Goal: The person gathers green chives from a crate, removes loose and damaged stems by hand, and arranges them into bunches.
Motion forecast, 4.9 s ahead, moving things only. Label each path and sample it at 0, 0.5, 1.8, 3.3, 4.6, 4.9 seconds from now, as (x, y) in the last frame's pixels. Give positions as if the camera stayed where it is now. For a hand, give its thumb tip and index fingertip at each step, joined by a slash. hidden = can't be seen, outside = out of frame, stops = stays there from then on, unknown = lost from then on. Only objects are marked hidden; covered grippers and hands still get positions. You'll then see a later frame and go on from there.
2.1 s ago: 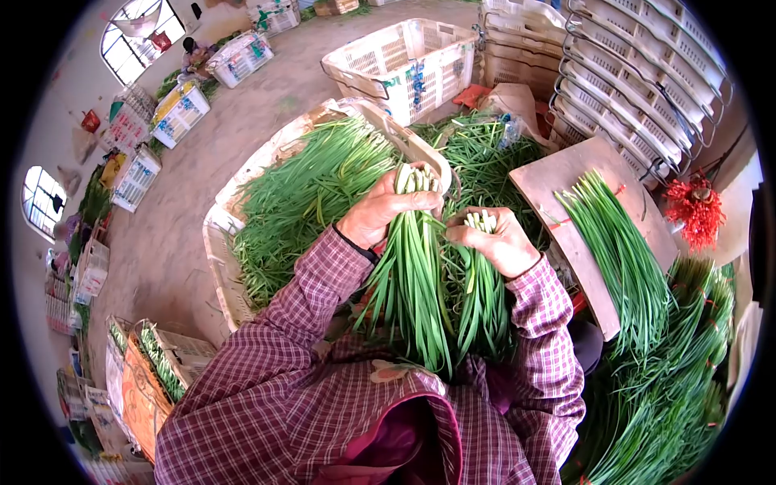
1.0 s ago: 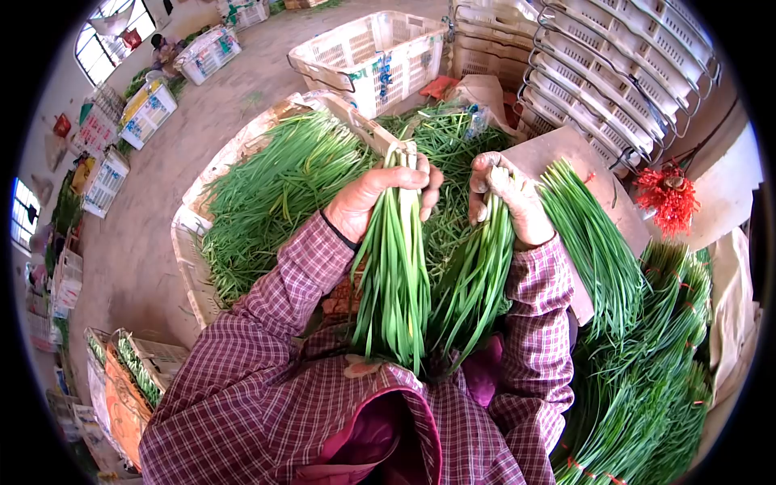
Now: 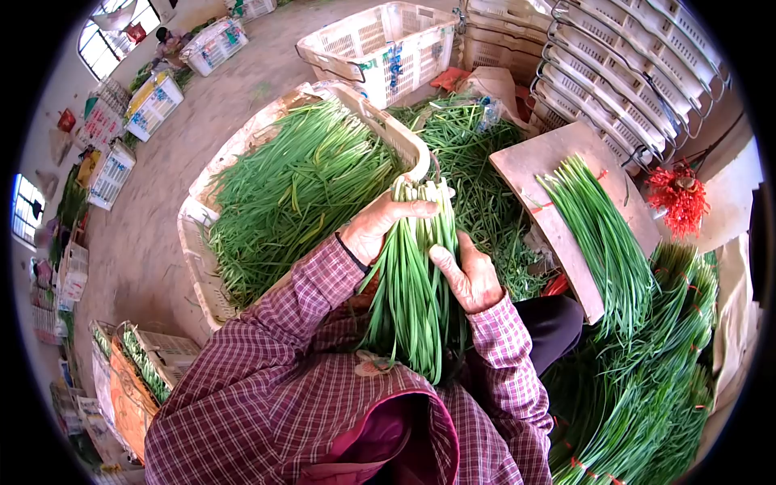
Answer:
large bunch of green chives: (415, 269) (410, 272) (414, 274) (401, 187) (395, 182) (392, 180)
left hand: (431, 213)/(444, 190) (420, 217)/(439, 196) (419, 218)/(435, 190) (350, 75)/(367, 60) (333, 91)/(337, 63) (328, 95)/(330, 67)
right hand: (431, 251)/(449, 222) (436, 251)/(432, 241) (514, 219)/(522, 215) (493, 149)/(505, 120) (436, 217)/(436, 209) (435, 222)/(440, 213)

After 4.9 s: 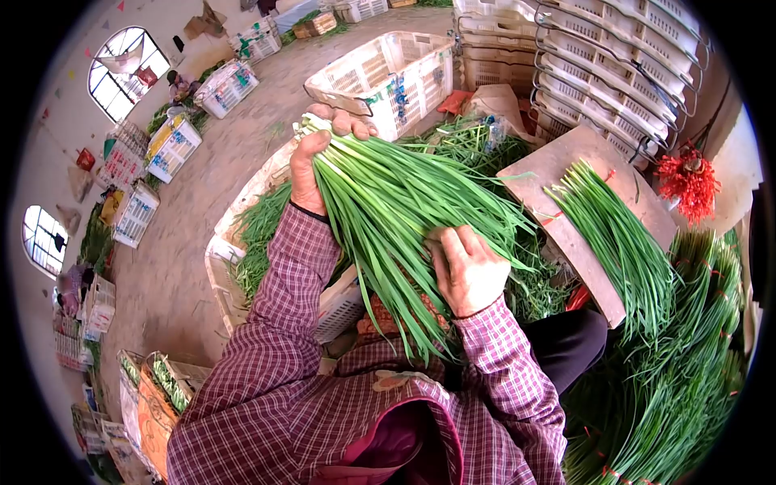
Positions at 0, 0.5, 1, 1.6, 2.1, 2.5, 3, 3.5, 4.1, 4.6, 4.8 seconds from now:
large bunch of green chives: (390, 209) (390, 210) (393, 217) (341, 151) (292, 148) (379, 260) (383, 270) (382, 267) (383, 264) (377, 271) (371, 264)
single chive stem: hidden hidden hidden hidden hidden hidden hidden (465, 260) (539, 297) hidden hidden
left hand: (325, 139)/(325, 113) (339, 146)/(336, 119) (380, 152)/(377, 132) (223, 67)/(227, 56) (413, 229)/(417, 221) (452, 351)/(451, 342) (451, 357)/(450, 350) (451, 357)/(454, 348) (462, 355)/(461, 339) (464, 346)/(468, 343) (461, 351)/(465, 348)
right hand: (438, 244)/(441, 235) (432, 234)/(437, 231) (555, 233)/(562, 238) (546, 275)/(547, 267) (511, 283)/(509, 278) (489, 298)/(488, 292) (423, 276)/(427, 273) (455, 282)/(456, 283) (550, 280)/(549, 280) (405, 285)/(407, 283) (382, 299)/(389, 294)

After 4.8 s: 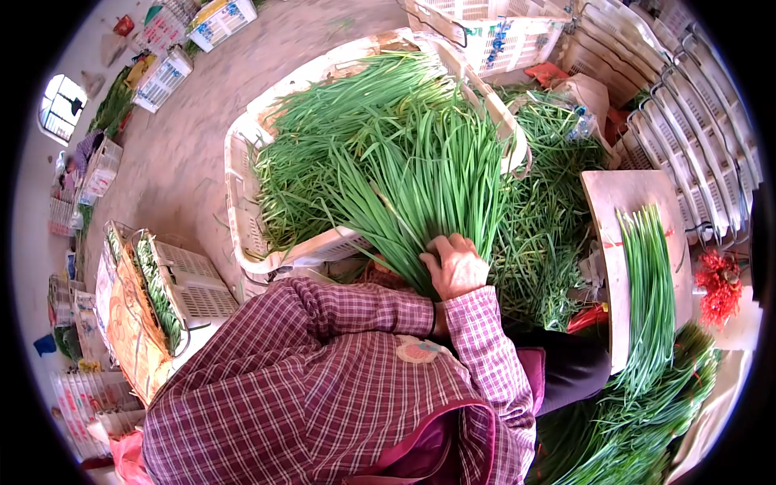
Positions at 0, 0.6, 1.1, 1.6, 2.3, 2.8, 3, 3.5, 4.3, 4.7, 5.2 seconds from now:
large bunch of green chives: (427, 206) (438, 222) (437, 220) (423, 218) (422, 217) (422, 216) (422, 213) (435, 214) (423, 220) (433, 217) (430, 217)
left hand: (486, 338)/(488, 334) (468, 339)/(475, 331) (464, 338)/(468, 331) (473, 340)/(464, 336) (473, 338)/(487, 337) (473, 343)/(484, 336) (468, 340)/(457, 336) (472, 334)/(471, 329) (463, 344)/(469, 337) (467, 340)/(468, 336) (470, 333)/(470, 327)
right hand: (430, 253)/(439, 249) (515, 281)/(511, 282) (538, 260)/(540, 253) (457, 159)/(452, 155) (452, 157)/(453, 157) (446, 162)/(452, 160) (461, 164)/(462, 165) (609, 165)/(597, 151) (442, 168)/(450, 169) (529, 140)/(528, 137) (474, 136)/(480, 122)

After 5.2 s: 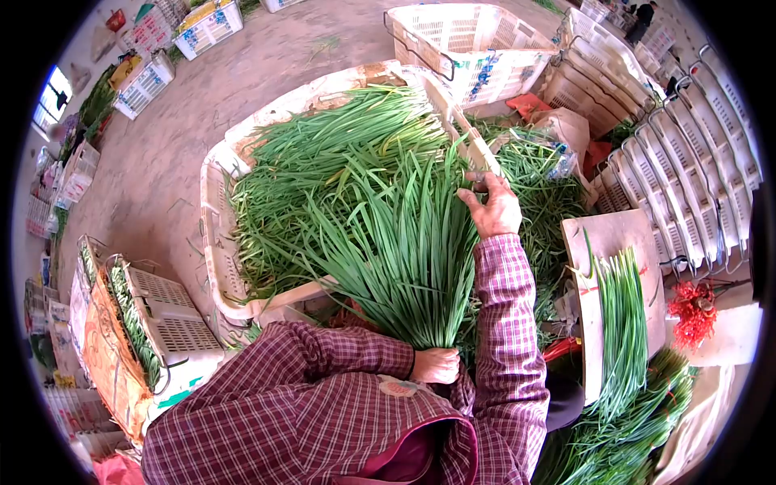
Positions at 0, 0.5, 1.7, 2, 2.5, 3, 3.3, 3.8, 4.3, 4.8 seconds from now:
left hand: (448, 373)/(448, 367) (448, 371)/(447, 365) (451, 375)/(449, 368) (450, 374)/(446, 368) (449, 374)/(446, 367) (447, 373)/(449, 367) (446, 374)/(445, 368) (448, 382)/(448, 378) (456, 383)/(476, 373) (448, 393)/(472, 377)
right hand: (462, 193)/(470, 178) (456, 190)/(466, 183) (471, 207)/(478, 204) (475, 204)/(479, 204) (471, 207)/(476, 206) (563, 194)/(554, 191) (450, 206)/(444, 205) (418, 235)/(416, 233) (427, 206)/(430, 209) (429, 205)/(431, 208)

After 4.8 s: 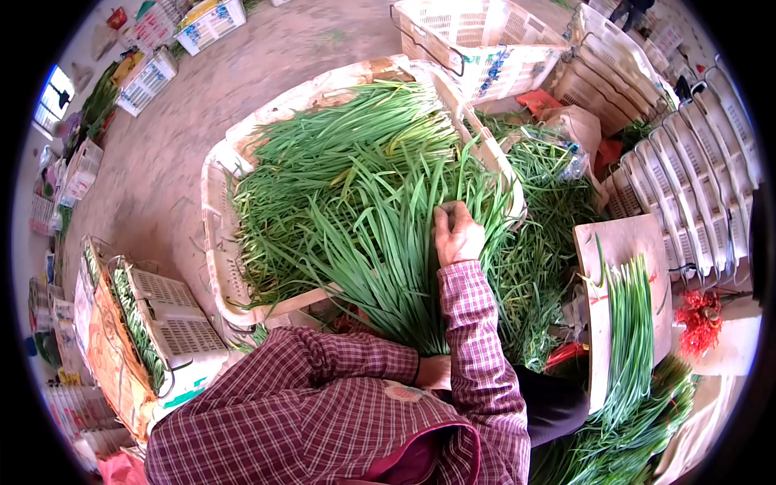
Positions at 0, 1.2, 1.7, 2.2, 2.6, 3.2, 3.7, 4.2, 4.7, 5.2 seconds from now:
large bunch of green chives: (405, 267) (407, 270) (407, 271) (409, 272) (410, 273) (410, 272) (425, 271) (413, 274) stops
left hand: (454, 400)/(479, 384) (447, 385)/(450, 377) (444, 386)/(448, 378) (462, 371)/(479, 377) (453, 385)/(460, 384) (449, 384)/(452, 378) (447, 388)/(447, 381) (452, 390)/(450, 384) (456, 392)/(473, 384) (453, 386)/(459, 379)
right hand: (439, 210)/(441, 213) (416, 221)/(420, 217) (408, 220)/(430, 213) (402, 215)/(429, 207) (398, 212)/(419, 196) (406, 196)/(417, 195) (618, 208)/(595, 181) (412, 217)/(432, 225) (458, 177)/(456, 180) (392, 176)/(395, 167)

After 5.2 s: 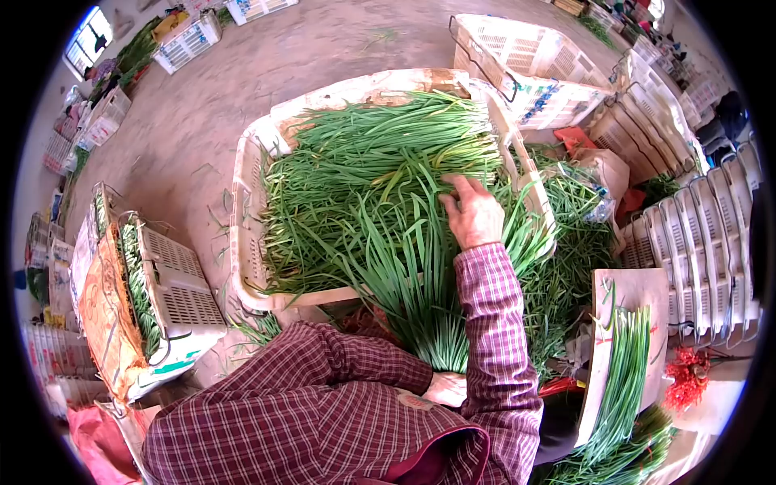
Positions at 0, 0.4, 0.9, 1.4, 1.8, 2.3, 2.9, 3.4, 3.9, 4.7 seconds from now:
large bunch of green chives: (430, 289) (444, 288) (460, 286) (616, 253) (589, 262) (580, 253) (630, 371) hidden (655, 370) (634, 363)
left hand: (454, 402)/(461, 396) (448, 403)/(453, 397) (480, 416)/(483, 412) unknown
right hand: (447, 192)/(452, 184) (524, 182)/(525, 182) (585, 343)/(603, 327) (601, 388)/(605, 376) (609, 415)/(610, 404) (611, 419)/(601, 421) (616, 449)/(698, 403) unknown

